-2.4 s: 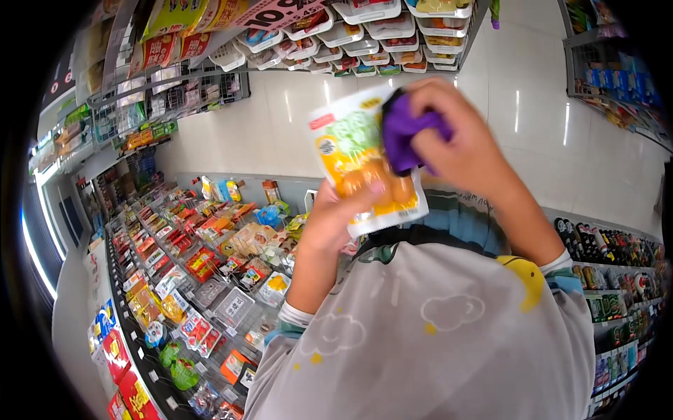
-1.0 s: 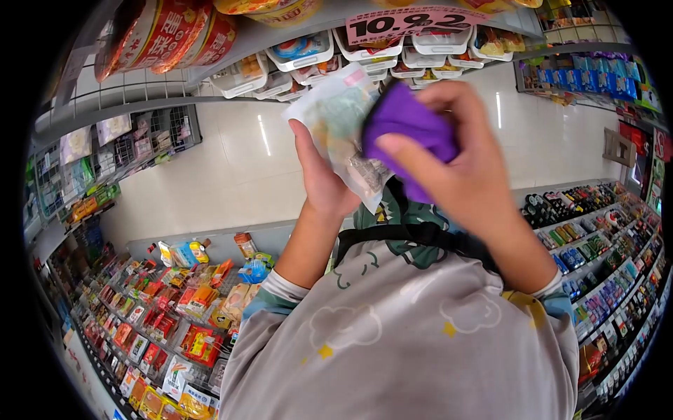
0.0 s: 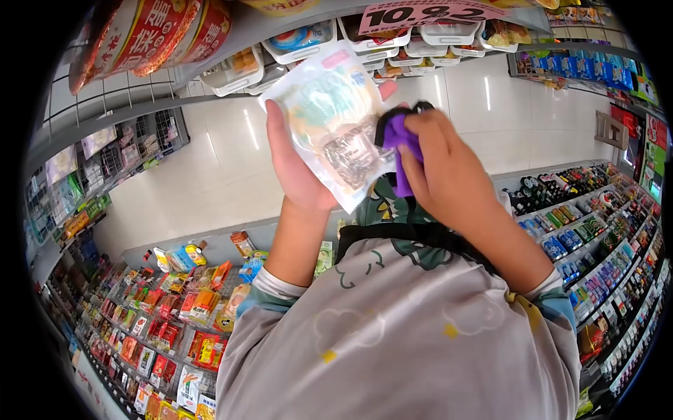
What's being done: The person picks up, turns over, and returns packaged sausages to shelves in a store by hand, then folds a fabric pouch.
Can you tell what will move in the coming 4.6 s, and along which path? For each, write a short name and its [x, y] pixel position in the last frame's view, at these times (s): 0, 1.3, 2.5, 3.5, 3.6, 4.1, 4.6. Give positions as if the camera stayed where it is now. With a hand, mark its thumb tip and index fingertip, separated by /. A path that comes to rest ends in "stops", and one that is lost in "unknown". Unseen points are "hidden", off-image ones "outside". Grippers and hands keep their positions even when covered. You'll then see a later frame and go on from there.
yellow and white pack of three sausages: [331, 124] [359, 160] [357, 175] [375, 139] [376, 141] [379, 143] [391, 138]
purple fabric pouch with black trim: [402, 147] [458, 153] [441, 165] [427, 198] [428, 198] [427, 195] [440, 190]
left hand: [271, 99]/[356, 69] [311, 135]/[359, 104] [330, 160]/[336, 154] [363, 166]/[377, 172] [363, 164]/[377, 171] [367, 162]/[381, 166] [378, 154]/[391, 161]
right hand: [404, 151]/[411, 126] [401, 200]/[432, 179] [380, 209]/[387, 185] [403, 154]/[385, 160] [405, 153]/[384, 161] [405, 152]/[389, 162] [417, 146]/[402, 153]

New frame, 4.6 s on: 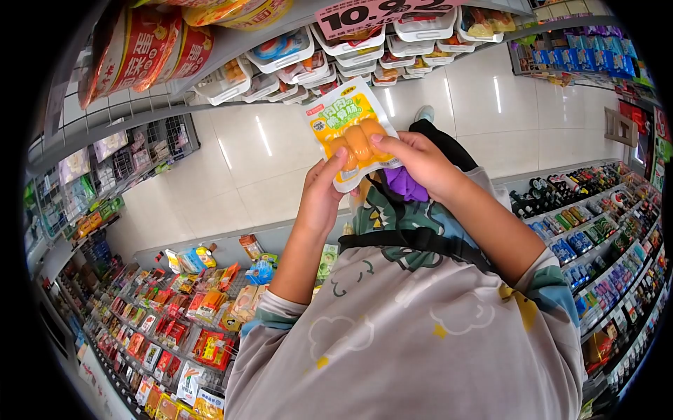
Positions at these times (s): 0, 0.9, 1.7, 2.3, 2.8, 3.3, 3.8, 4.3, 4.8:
yellow and white pack of three sausages: [352, 133] [465, 120] [503, 135] [419, 139] [360, 151] [335, 173] [324, 190] [334, 184] [355, 178]
purple fabric pouch with black trim: [406, 184] [501, 170] [528, 160] [464, 166] [412, 180] [388, 178] [381, 189] [396, 200] [418, 198]
left hand: [337, 150]/[356, 156] [456, 141]/[461, 144] [497, 147]/[505, 158] [408, 144]/[423, 152] [356, 155]/[372, 162] [336, 172]/[353, 187] [334, 199]/[348, 200] [352, 204]/[360, 197] [365, 204]/[374, 197]
right hand: [376, 139]/[367, 149] [482, 137]/[462, 148] [516, 122]/[504, 145] [448, 127]/[435, 139] [390, 144]/[389, 156] [361, 147]/[367, 159] [350, 179]/[360, 183] [365, 191]/[368, 191] [389, 181]/[390, 190]

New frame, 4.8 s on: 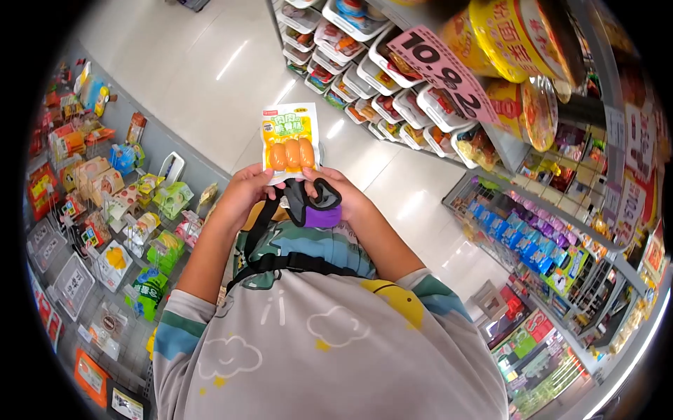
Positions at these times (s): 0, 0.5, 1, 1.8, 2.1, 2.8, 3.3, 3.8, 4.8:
yellow and white pack of three sausages: [289, 143] [394, 151] [450, 121] [448, 109] [445, 103] stops
purple fabric pouch with black trim: [316, 205] [364, 207] [403, 176] [410, 151] [406, 144] [397, 148] [359, 175] [333, 179] [331, 207]
left hand: [274, 170]/[283, 172] [355, 169]/[363, 174] [317, 197]/[333, 202] [320, 204]/[334, 209] [319, 205]/[333, 209] [320, 198]/[333, 201] [346, 171]/[367, 183] [338, 204]/[344, 194] [337, 210]/[338, 197]
right hand: [308, 171]/[300, 179] [407, 177]/[383, 179] [456, 141]/[439, 137] [454, 126]/[446, 124] [451, 120]/[435, 131] [443, 127]/[427, 140] [374, 178]/[363, 191] [472, 170]/[479, 165] [472, 140]/[473, 145]

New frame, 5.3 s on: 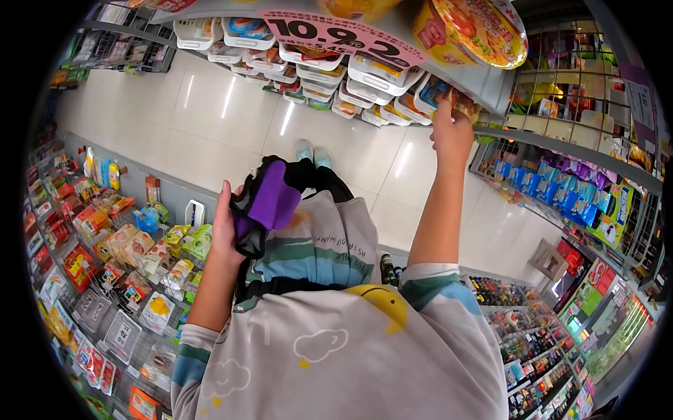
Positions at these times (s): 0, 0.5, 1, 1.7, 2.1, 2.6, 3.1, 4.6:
purple fabric pouch with black trim: [266, 203] [261, 197] [305, 244] stops
single sausage in yellow wrapper: [459, 103] [442, 123] [397, 166] [386, 186] [473, 271] [414, 286] [387, 293] [257, 335]
left hand: [228, 181]/[252, 184] [243, 200]/[249, 174] [319, 217]/[322, 224] [368, 235]/[366, 226] [421, 275]/[411, 260] [356, 280]/[355, 249] [335, 285]/[342, 274] [265, 323]/[269, 312]
right hand: [443, 102]/[440, 116] [444, 137]/[423, 132] [407, 188]/[380, 186] [366, 219]/[341, 204] [458, 305]/[412, 274] [403, 316]/[355, 276] [351, 315]/[323, 277] [254, 322]/[247, 294]

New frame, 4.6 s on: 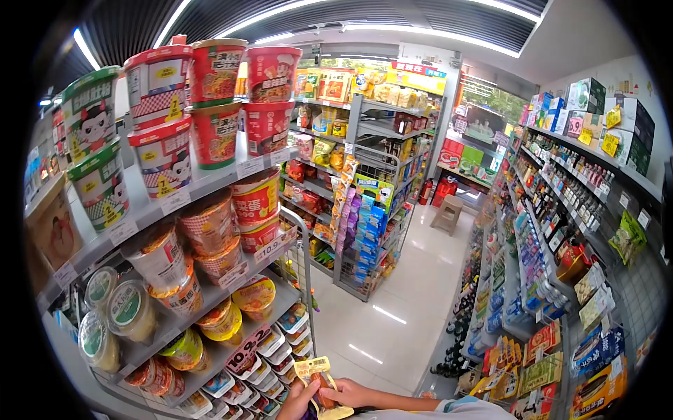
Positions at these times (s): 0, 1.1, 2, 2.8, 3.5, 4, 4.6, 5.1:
single sausage in yellow wrapper: [322, 387] outside outside [346, 387] [342, 358] [342, 365] [345, 370] [326, 373]
left hand: [312, 379]/[319, 384] [312, 417]/[321, 414] outside [361, 399]/[362, 393] [364, 361]/[366, 365] [341, 364]/[344, 362] [340, 369]/[345, 366] [319, 375]/[326, 372]
right hand: [321, 390]/[317, 396] [317, 413]/[314, 418] [314, 407]/[310, 408] [332, 370]/[328, 376] [344, 359]/[347, 371] [336, 361]/[346, 372] [341, 365]/[351, 373] [339, 374]/[338, 380]

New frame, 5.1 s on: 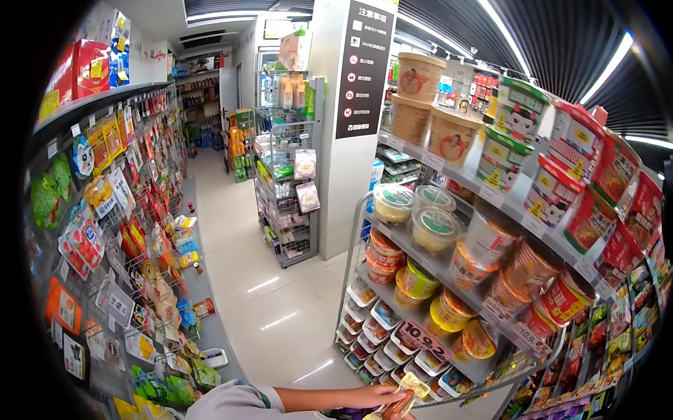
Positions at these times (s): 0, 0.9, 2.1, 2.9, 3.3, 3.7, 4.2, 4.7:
purple fabric pouch with black trim: hidden hidden hidden hidden [347, 380] [400, 374] [400, 373] [394, 390]
single sausage in yellow wrapper: [400, 402] [382, 373] [379, 378] [380, 357] [377, 353] [374, 339] [376, 339] [386, 347]
left hand: [402, 393]/[401, 401] [353, 395]/[351, 397] [382, 392]/[378, 396] [387, 358]/[377, 372] [383, 351]/[389, 355] [381, 341]/[386, 345] [384, 337]/[386, 342] [394, 350]/[396, 360]
right hand: [394, 413]/[387, 413] [386, 380]/[374, 386] [390, 376]/[376, 381] [387, 375]/[379, 375] [385, 378]/[381, 377] [389, 387]/[399, 376] [412, 389]/[395, 374] [381, 389]/[388, 380]

